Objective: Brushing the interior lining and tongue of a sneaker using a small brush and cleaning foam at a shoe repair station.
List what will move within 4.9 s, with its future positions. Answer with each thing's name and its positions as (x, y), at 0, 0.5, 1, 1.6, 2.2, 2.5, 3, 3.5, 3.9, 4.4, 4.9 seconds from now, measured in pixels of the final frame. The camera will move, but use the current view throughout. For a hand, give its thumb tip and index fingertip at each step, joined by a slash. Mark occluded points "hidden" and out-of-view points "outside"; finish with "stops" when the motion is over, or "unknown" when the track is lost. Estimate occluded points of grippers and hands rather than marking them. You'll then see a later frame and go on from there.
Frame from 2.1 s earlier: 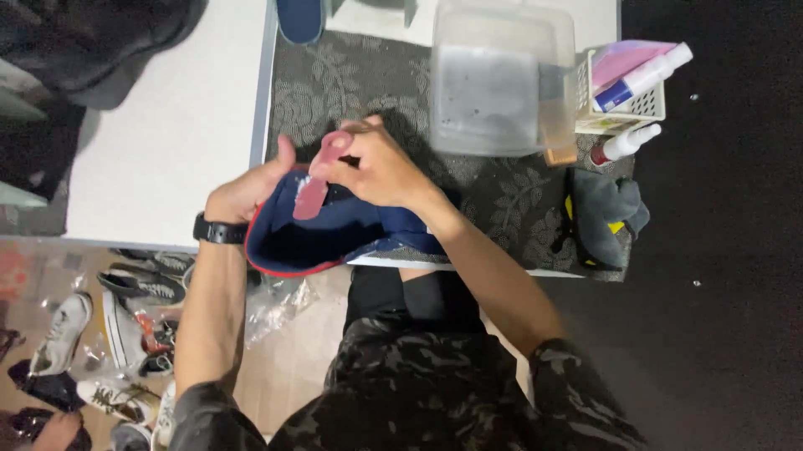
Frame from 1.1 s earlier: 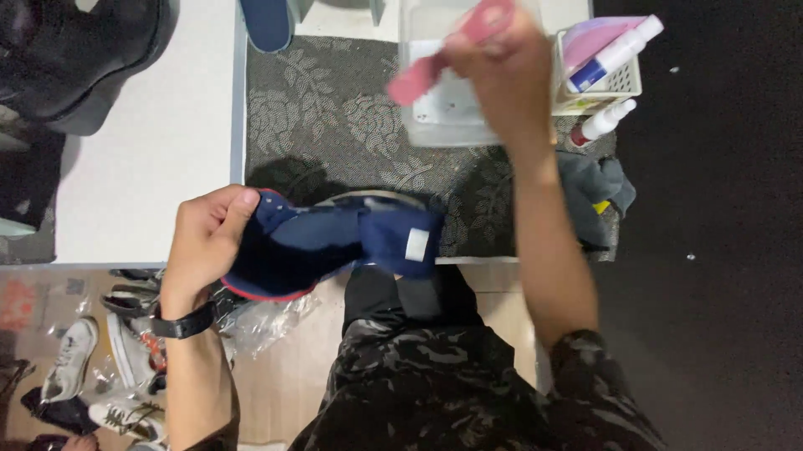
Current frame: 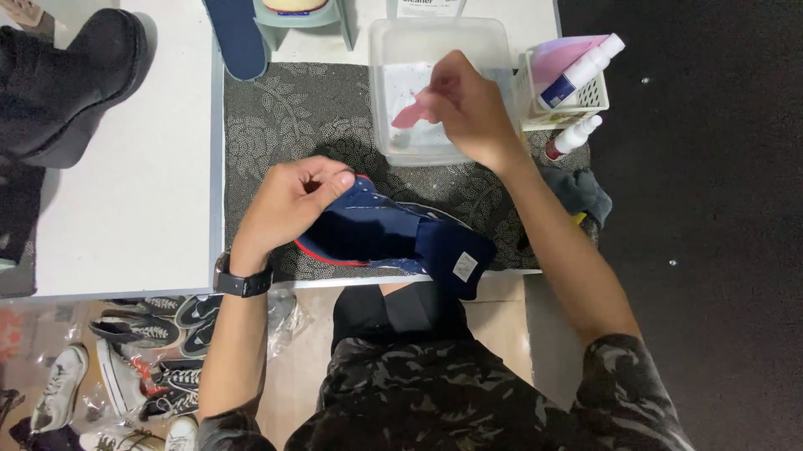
navy sneaker with red trim: (389, 234) (389, 235) (392, 236) (389, 240) (381, 235) (383, 240) (382, 239) (380, 239) (377, 245) (373, 242) (380, 237)
small pink brush: (420, 109) (445, 100) (510, 97) (392, 178) (389, 169) (375, 181) (362, 189) (342, 192) (323, 200) (352, 174) (388, 174)
left hand: (350, 178)/(355, 182) (352, 173)/(350, 182) (350, 168)/(341, 189) (349, 171)/(356, 187) (338, 166)/(345, 183) (338, 168)/(340, 191) (345, 148)/(355, 180) (313, 149)/(351, 176) (307, 152)/(333, 191) (309, 154)/(341, 182) (318, 160)/(357, 174)
right hand: (423, 94)/(433, 94) (443, 106)/(431, 102) (526, 96)/(528, 95) (393, 161)/(403, 160) (394, 156)/(407, 158) (383, 164)/(392, 162) (368, 170)/(375, 178) (344, 174)/(350, 180) (314, 195)/(321, 189) (356, 165)/(352, 183) (386, 157)/(387, 182)

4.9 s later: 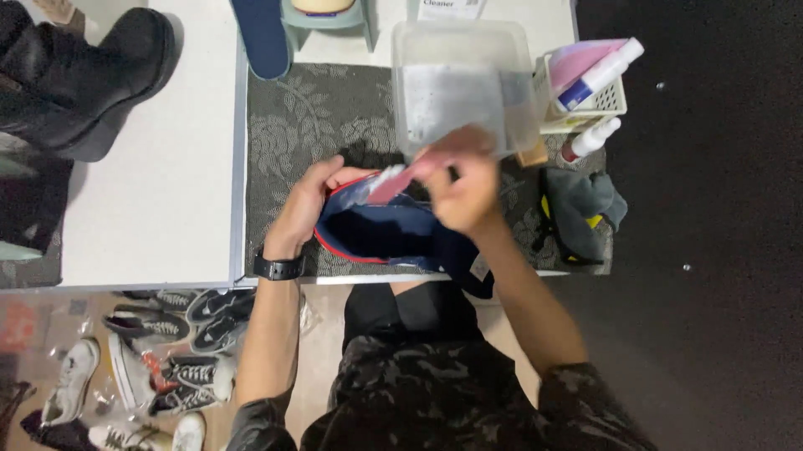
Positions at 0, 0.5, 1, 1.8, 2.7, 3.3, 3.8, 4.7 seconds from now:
small pink brush: (414, 170) (407, 194) (429, 190) (428, 189) (423, 208) (459, 200) (436, 196) (447, 199)
left hand: (341, 157)/(377, 172) (373, 156)/(386, 176) (387, 171)/(379, 195) (405, 160)/(404, 184) (418, 193)/(412, 197) (416, 182)/(404, 192) (416, 177)/(403, 195) (412, 172)/(401, 191)
right hand: (412, 154)/(412, 178) (407, 183)/(426, 193) (427, 180)/(443, 194) (429, 176)/(447, 197) (414, 206)/(421, 201) (461, 193)/(467, 202) (427, 183)/(432, 192) (442, 182)/(446, 198)

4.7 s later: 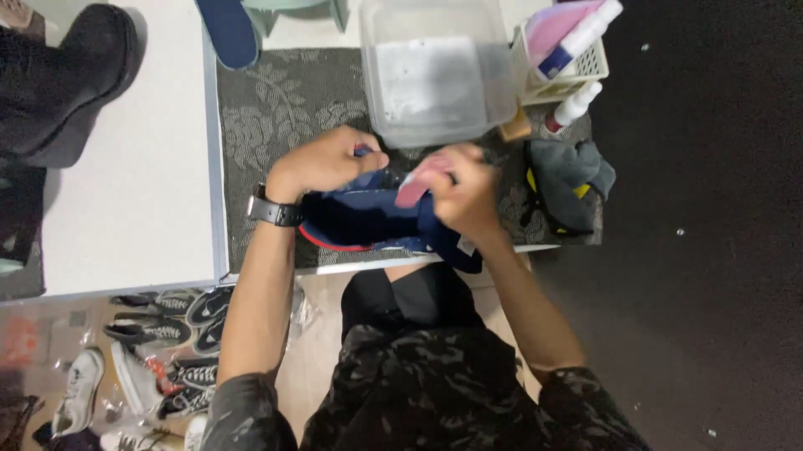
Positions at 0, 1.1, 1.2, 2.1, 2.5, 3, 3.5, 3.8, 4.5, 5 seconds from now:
navy sneaker with red trim: (389, 220) (389, 223) (389, 226) (391, 220) (391, 222) (382, 220) (378, 218) (374, 216) (369, 243) (363, 244)
small pink brush: (423, 179) (428, 182) (426, 186) (410, 170) (413, 177) (391, 194) (380, 196) hidden hidden hidden
left hand: (387, 156)/(378, 176) (380, 165)/(365, 184) (378, 166)/(363, 186) (377, 160)/(368, 179) (376, 165)/(367, 183) (328, 163)/(346, 144) (340, 252)/(317, 183) (337, 255)/(329, 175) (331, 256)/(330, 171) (337, 258)/(336, 172)
right hand: (416, 162)/(422, 179) (421, 170)/(443, 167) (417, 172)/(432, 176) (412, 156)/(420, 173) (412, 166)/(419, 187) (422, 190)/(402, 177) (399, 178)/(405, 189) (409, 184)/(414, 203) (331, 199)/(333, 212) (332, 200)/(334, 218)

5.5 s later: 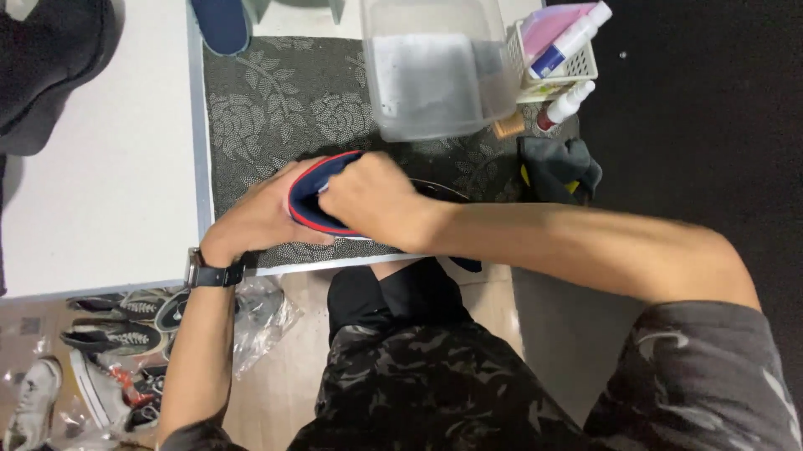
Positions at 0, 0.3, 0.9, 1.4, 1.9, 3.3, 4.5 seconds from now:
navy sneaker with red trim: (351, 228) (383, 211) (390, 209) (396, 203) (398, 201) (392, 208) (385, 224)
small pink brush: (322, 190) (437, 53) (414, 95) (435, 71) (472, 22) (359, 173) hidden
left hand: (334, 245)/(336, 157) (333, 245)/(322, 162) (337, 240)/(316, 174) (330, 216)/(325, 158) (331, 216)/(321, 150) (350, 234)/(339, 138) (350, 227)/(341, 137)
right hand: (349, 193)/(349, 209) (467, 52)/(485, 57) (428, 95)/(446, 104) (462, 70)/(456, 72) (498, 33)/(485, 33) (381, 149)/(387, 162) (351, 177)/(353, 183)

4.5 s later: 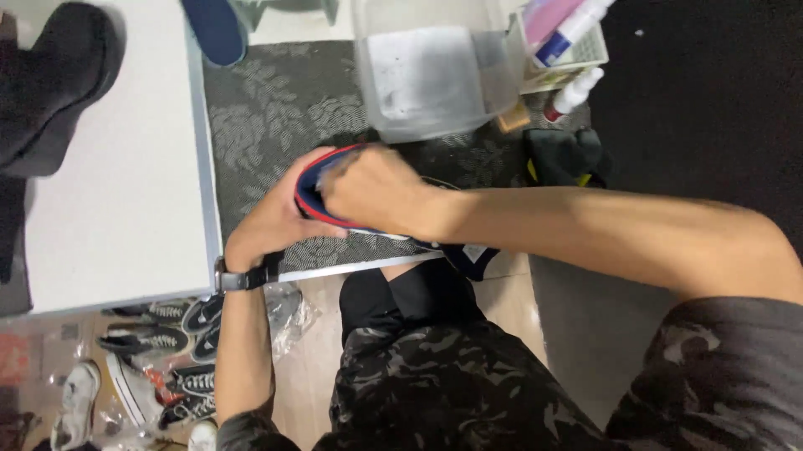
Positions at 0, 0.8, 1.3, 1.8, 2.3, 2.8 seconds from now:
navy sneaker with red trim: (383, 229) (398, 216) (396, 209) (400, 206) (367, 239) (364, 239)
small pink brush: hidden (344, 172) (372, 165) (405, 118) (447, 151) (373, 144)
left hand: (346, 235)/(333, 144) (342, 238)/(339, 152) (338, 235)/(338, 150) (404, 245)/(290, 206) (338, 210)/(312, 145) (338, 199)/(329, 132)
right hand: (346, 183)/(349, 190) (391, 155)/(387, 165) (394, 128)/(395, 148) (424, 124)/(425, 152) (459, 154)/(455, 168) (370, 135)/(387, 135)

